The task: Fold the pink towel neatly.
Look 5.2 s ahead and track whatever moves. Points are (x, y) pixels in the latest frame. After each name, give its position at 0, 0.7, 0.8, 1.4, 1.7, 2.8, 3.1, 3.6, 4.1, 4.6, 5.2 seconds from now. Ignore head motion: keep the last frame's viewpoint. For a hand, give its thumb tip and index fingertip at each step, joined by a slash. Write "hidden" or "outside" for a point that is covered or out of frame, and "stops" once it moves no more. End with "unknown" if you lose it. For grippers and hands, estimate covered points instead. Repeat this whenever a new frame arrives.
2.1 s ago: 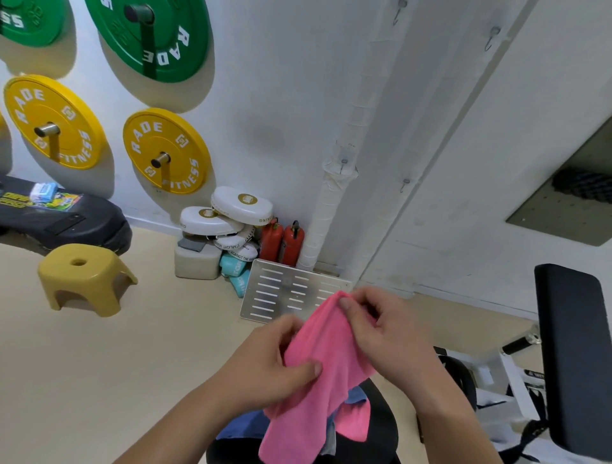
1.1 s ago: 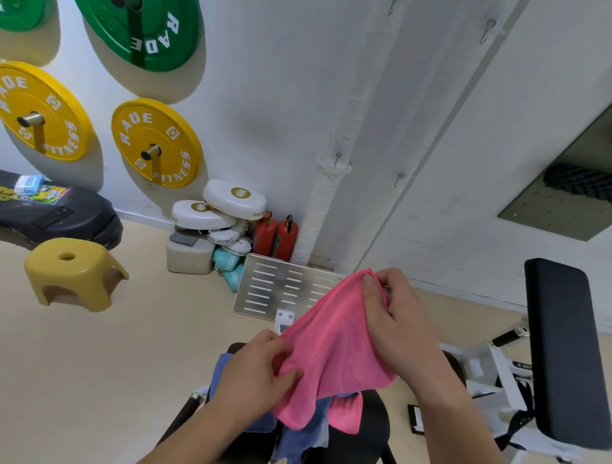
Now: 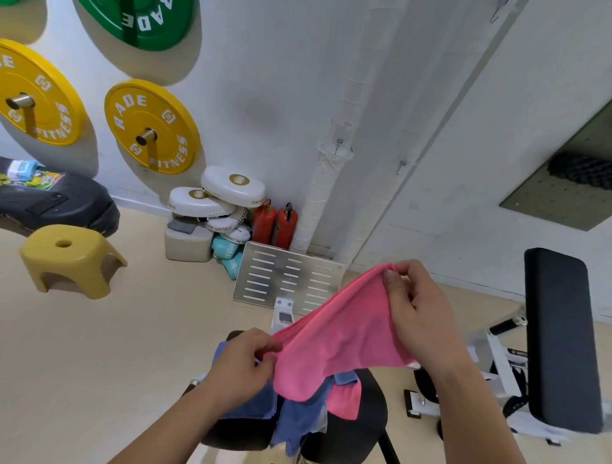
pink towel: (339, 335) (365, 332) (366, 330) (347, 370) (360, 385) (486, 429) (484, 425) (469, 420) (464, 414) (386, 422) (254, 368)
left hand: (269, 359)/(283, 355) (322, 402)/(319, 371) (320, 384)/(315, 378) (278, 365)/(277, 348) (294, 346)/(297, 348) (517, 438)/(541, 432) outside/(531, 448) (474, 443)/(480, 436) outside (388, 421)/(373, 416) (232, 361)/(233, 345)
right hand: (389, 270)/(384, 278) (397, 270)/(392, 280) (407, 268)/(400, 278) (431, 332)/(425, 336) (442, 361)/(433, 364) (515, 419)/(504, 430) (520, 423)/(498, 436) (500, 415)/(494, 427) (491, 412)/(483, 425) (420, 381)/(407, 381) (279, 367)/(285, 334)

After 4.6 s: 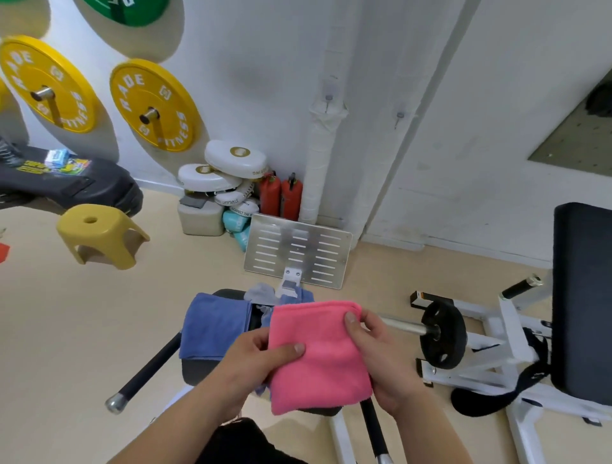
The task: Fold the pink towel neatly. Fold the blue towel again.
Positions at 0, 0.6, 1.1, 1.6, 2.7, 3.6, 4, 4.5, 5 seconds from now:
pink towel: (318, 356) (218, 315) (220, 327) (222, 329) (206, 321) stops
blue towel: (295, 298) (295, 298) (295, 298) (295, 298) (300, 301) (353, 316) (424, 392) (464, 439) outside
left hand: (305, 348)/(297, 346) (186, 301)/(190, 288) (191, 321)/(200, 306) (188, 351)/(205, 323) (285, 287)/(295, 270) (340, 311)/(336, 301) (451, 377)/(458, 339) (390, 434)/(384, 429) (486, 445)/(502, 455)
right hand: (347, 313)/(336, 314) (236, 310)/(246, 282) (226, 320)/(234, 300) (218, 337)/(233, 302) (330, 282)/(330, 290) (446, 317)/(445, 312) (448, 352)/(448, 353) (609, 397)/outside (504, 444)/(511, 406)

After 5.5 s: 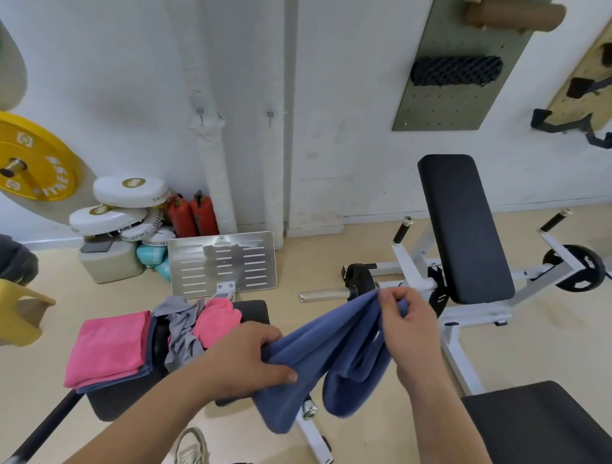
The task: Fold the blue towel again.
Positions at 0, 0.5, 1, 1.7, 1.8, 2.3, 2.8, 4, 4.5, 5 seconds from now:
blue towel: (330, 354) (305, 365) (297, 370) (279, 399) (278, 396) (290, 329) (274, 306) (297, 315) (262, 300) (185, 248)
left hand: (294, 372)/(268, 364) (290, 315)/(273, 323) (288, 317)/(293, 333) (301, 331)/(292, 347) (296, 326)/(296, 343) (259, 271)/(273, 279) (198, 256)/(213, 250) (208, 261)/(221, 256) (182, 248)/(193, 247) (170, 227)/(182, 222)
right hand: (385, 290)/(380, 298) (377, 331)/(372, 307) (314, 318)/(315, 316) (312, 334)/(287, 320) (309, 331)/(290, 317) (314, 333)/(318, 333) (364, 303)/(373, 301) (390, 270)/(386, 271) (336, 243)/(333, 250) (183, 226)/(178, 227)

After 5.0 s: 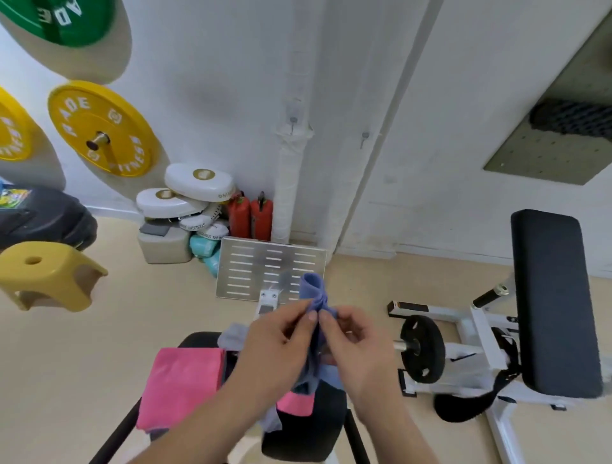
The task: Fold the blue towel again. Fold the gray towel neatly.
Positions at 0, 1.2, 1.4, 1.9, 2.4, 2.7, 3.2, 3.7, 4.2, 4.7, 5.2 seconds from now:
blue towel: (314, 335) (272, 292) (296, 290) (296, 317) (179, 361) (160, 347) (167, 390) (172, 375) (177, 372) (182, 370) (171, 383)
gray towel: (235, 339) (235, 339) (235, 339) (235, 339) (235, 339) (235, 339) (235, 339) (235, 339) (235, 339) (235, 339) (243, 292)
left hand: (309, 313)/(324, 310) (266, 306)/(267, 278) (255, 320)/(249, 318) (234, 298)/(235, 312) (186, 317)/(182, 323) (172, 331)/(188, 319) (160, 371)/(174, 370) (155, 365)/(154, 351) (161, 425)/(180, 375) (172, 416)/(180, 385) (277, 365)/(277, 342)
right hand: (324, 316)/(323, 321) (294, 233)/(296, 243) (343, 221)/(342, 234) (367, 273)/(361, 283) (200, 323)/(201, 338) (170, 326)/(180, 333) (201, 346)/(197, 347) (198, 364)/(204, 354) (191, 394)/(209, 334) (204, 397)/(220, 384) (298, 385)/(297, 371)

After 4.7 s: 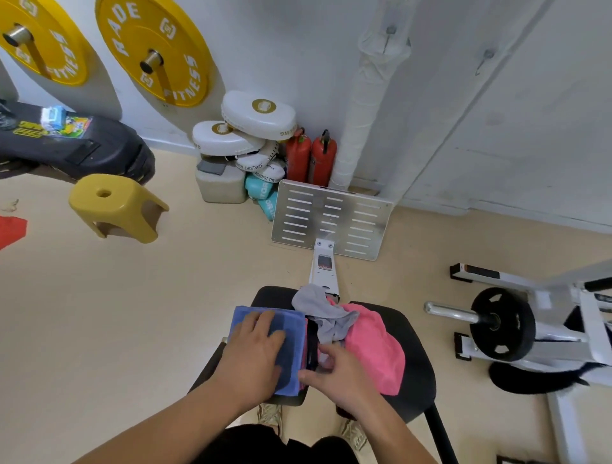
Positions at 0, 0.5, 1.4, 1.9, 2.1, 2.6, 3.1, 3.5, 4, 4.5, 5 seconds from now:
blue towel: (275, 346) (270, 362) stops
gray towel: (325, 314) (328, 313) (385, 381) (369, 399) (376, 398) (402, 398) (467, 404) (485, 321) (557, 414) (550, 362) (523, 407)
pink towel: (373, 349) (373, 349) (383, 355) (388, 365) (402, 372) outside stops
left hand: (268, 391)/(271, 358) (369, 346)/(364, 317) (399, 290)/(409, 281) (375, 365)/(384, 354) (386, 371)/(398, 363) (428, 389)/(437, 352) (580, 434)/(542, 386) outside/(601, 386) outside (484, 419)/(460, 413) outside
right hand: (299, 376)/(312, 362) (396, 374)/(392, 355) (410, 386)/(394, 355) (429, 398)/(420, 395) (445, 410)/(438, 396) (449, 415)/(425, 370) outside outside outside outside outside

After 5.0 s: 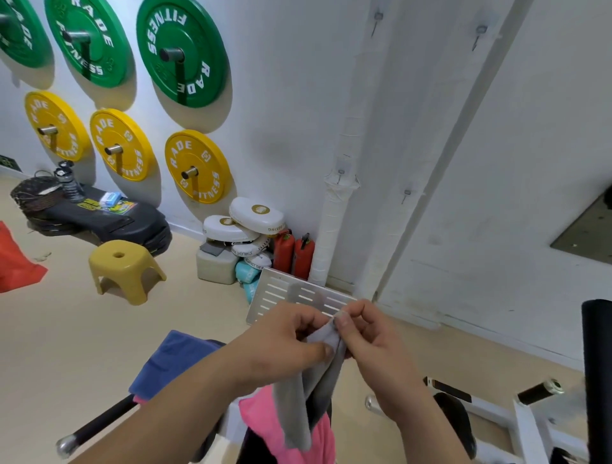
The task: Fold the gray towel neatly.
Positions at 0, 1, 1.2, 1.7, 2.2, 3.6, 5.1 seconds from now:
gray towel: (311, 378) (312, 397) (305, 414) (295, 430) (296, 378) (246, 285) (234, 309)
left hand: (329, 347)/(340, 341) (322, 340)/(341, 352) (315, 350)/(331, 342) (326, 357)/(330, 367) (299, 313)/(309, 323) (205, 224)/(215, 224) (243, 293)/(252, 292)
right hand: (337, 317)/(337, 329) (327, 336)/(321, 332) (319, 346)/(317, 341) (327, 342)/(306, 359) (309, 384)/(304, 358) (362, 309)/(364, 302) (257, 299)/(244, 303)

